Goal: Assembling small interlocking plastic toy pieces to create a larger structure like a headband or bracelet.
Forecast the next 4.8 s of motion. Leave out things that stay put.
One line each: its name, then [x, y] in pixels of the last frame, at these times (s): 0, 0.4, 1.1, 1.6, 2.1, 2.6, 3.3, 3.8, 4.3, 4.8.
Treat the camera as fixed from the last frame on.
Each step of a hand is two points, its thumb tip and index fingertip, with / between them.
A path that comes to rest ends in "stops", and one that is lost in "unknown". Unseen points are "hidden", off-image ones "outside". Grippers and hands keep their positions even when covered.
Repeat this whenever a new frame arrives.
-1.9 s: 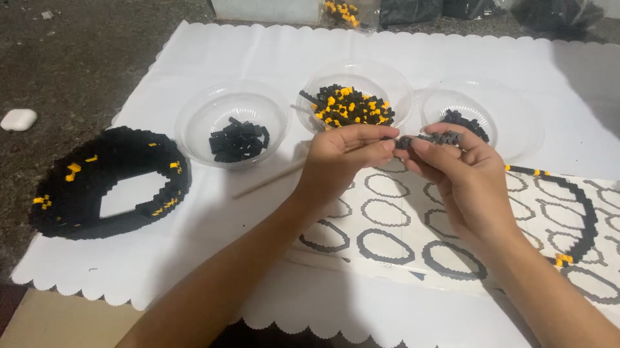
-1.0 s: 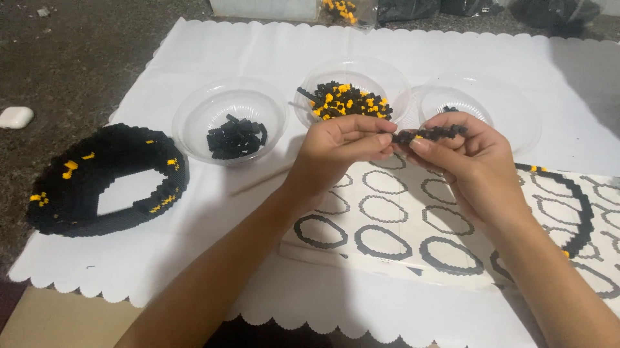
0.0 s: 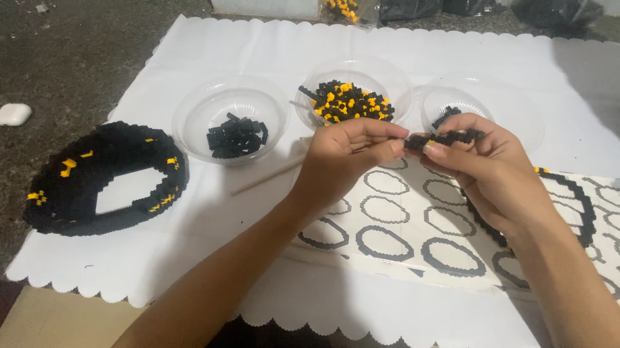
black and yellow brick strip: [442, 139] [436, 139] [426, 144] [392, 183] [387, 197] [393, 195] [382, 200] [395, 193] [382, 198] [385, 191]
small cream mallet: [273, 174] [273, 174] [273, 174] [290, 172] [304, 170] [365, 200] [380, 180] [381, 190] [397, 170] [351, 157]
left hand: [398, 147]/[405, 136] [398, 145]/[401, 128] [395, 145]/[394, 122] [365, 132]/[353, 143] [285, 184]/[287, 172] [352, 221]/[364, 205] [362, 197]/[363, 185] [365, 198]/[363, 202] [387, 167]/[379, 180] [340, 166]/[347, 162]
right hand: [431, 152]/[439, 135] [421, 151]/[427, 136] [414, 156]/[414, 132] [391, 196]/[395, 183] [409, 198]/[394, 180] [407, 197]/[389, 185] [406, 198]/[393, 186] [404, 195]/[391, 181] [411, 197]/[398, 172] [416, 190]/[394, 174]

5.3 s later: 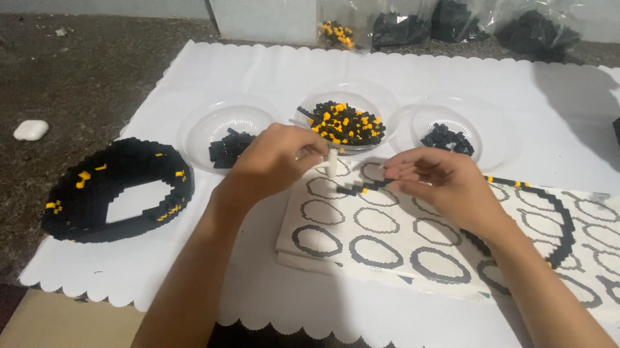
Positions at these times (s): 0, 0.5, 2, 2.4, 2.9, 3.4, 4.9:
black and yellow brick strip: [366, 188] [378, 165] [392, 159] [391, 158] [392, 159] [399, 155] [423, 142]
small cream mallet: [322, 160] hidden hidden hidden hidden [303, 180] [303, 180]
left hand: [325, 154]/[328, 149] [350, 173]/[353, 167] [363, 170]/[367, 166] [363, 172]/[368, 167] [362, 170]/[367, 166] [346, 149]/[356, 142] [262, 157]/[271, 150]
right hand: [397, 189]/[385, 165] [405, 166]/[408, 144] [386, 173]/[382, 176] [386, 175]/[382, 177] [386, 173]/[381, 177] [394, 164]/[386, 169] [414, 150]/[412, 158]

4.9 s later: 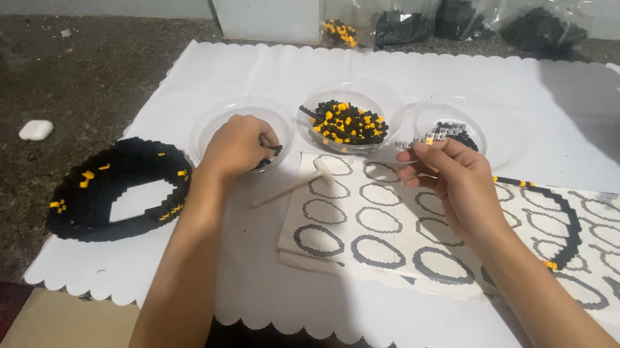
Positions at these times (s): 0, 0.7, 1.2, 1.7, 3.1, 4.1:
black and yellow brick strip: [427, 140] [418, 147] [413, 151] [410, 153] stops
small black brick: [275, 149] [359, 131] [377, 155] [378, 158] stops
left hand: [265, 155]/[274, 149] [347, 133]/[358, 124] [373, 155]/[377, 145] [371, 156]/[376, 147] [374, 155]/[377, 150] [376, 155]/[377, 151]
right hand: [418, 148]/[417, 157] [407, 155]/[399, 160] [406, 158]/[399, 163] [404, 160]/[400, 163] stops

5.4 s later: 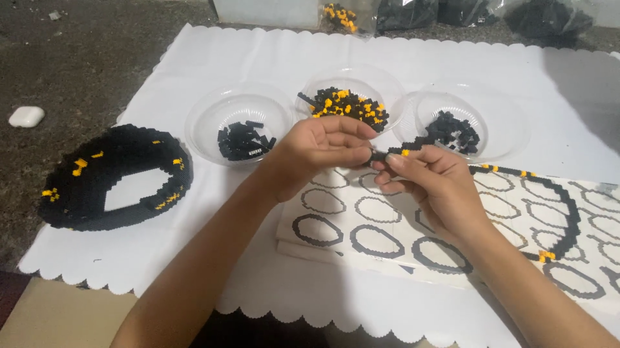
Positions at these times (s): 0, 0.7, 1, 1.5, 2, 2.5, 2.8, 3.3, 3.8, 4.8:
black and yellow brick strip: [403, 151] [401, 148] [402, 150] [399, 147] [407, 135] [419, 127] [422, 127] [420, 128] [417, 131] [423, 128]
small black brick: [371, 157] [369, 155] [371, 158] [368, 152] [376, 136] [386, 130] stops
small black brick: hidden hidden hidden hidden hidden [341, 139] [330, 137] [323, 135] stops
left hand: [368, 154]/[372, 140] [362, 151]/[368, 138] [366, 154]/[370, 137] [371, 161]/[372, 141] [365, 149]/[362, 117] [338, 145]/[344, 133] [335, 140]/[346, 125] [338, 142]/[349, 124] [340, 143]/[347, 134] [344, 151]/[352, 127]
right hand: [392, 161]/[387, 166] [399, 157]/[390, 161] [397, 157]/[392, 160] [389, 161]/[396, 161] [411, 138]/[402, 142] [420, 131]/[410, 143] [421, 130]/[412, 142] [419, 132]/[410, 142] stops

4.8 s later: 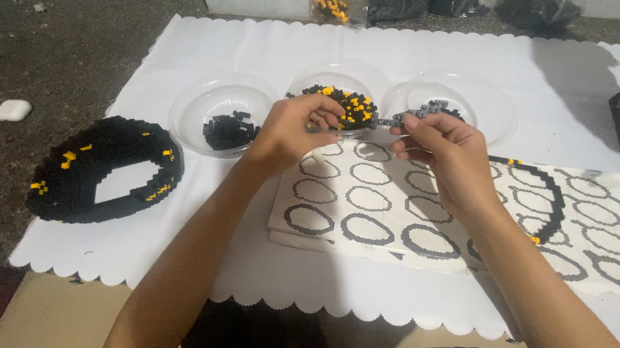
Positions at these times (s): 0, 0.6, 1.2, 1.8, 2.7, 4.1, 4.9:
black and yellow brick strip: [411, 115] [410, 115] [410, 119] [372, 164] [382, 158] [379, 162] [373, 167]
small black brick: [375, 122] [374, 121] [374, 124] [367, 134] [385, 125] [384, 131] [379, 138]
left hand: [333, 139]/[342, 115] [327, 139]/[337, 125] [348, 132]/[354, 115] [356, 134]/[368, 126] [336, 104]/[343, 94] [336, 109]/[350, 102] [346, 120]/[363, 110]
right hand: [404, 120]/[399, 129] [405, 119]/[400, 129] [400, 125]/[394, 132] [381, 151]/[376, 140] [394, 143]/[387, 132] [386, 147]/[382, 128] [382, 154]/[378, 138]

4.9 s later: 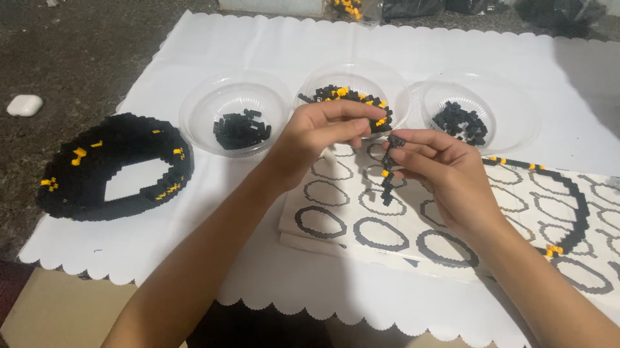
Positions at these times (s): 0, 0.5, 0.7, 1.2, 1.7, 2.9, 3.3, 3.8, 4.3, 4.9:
left hand: [365, 122]/[382, 111] [368, 127]/[375, 120] [369, 126]/[375, 120] [368, 130]/[376, 123] [374, 134]/[379, 128] [382, 146]/[368, 140] [384, 147]/[366, 139] [382, 147]/[363, 142] [383, 148]/[360, 140] [385, 150]/[370, 138]

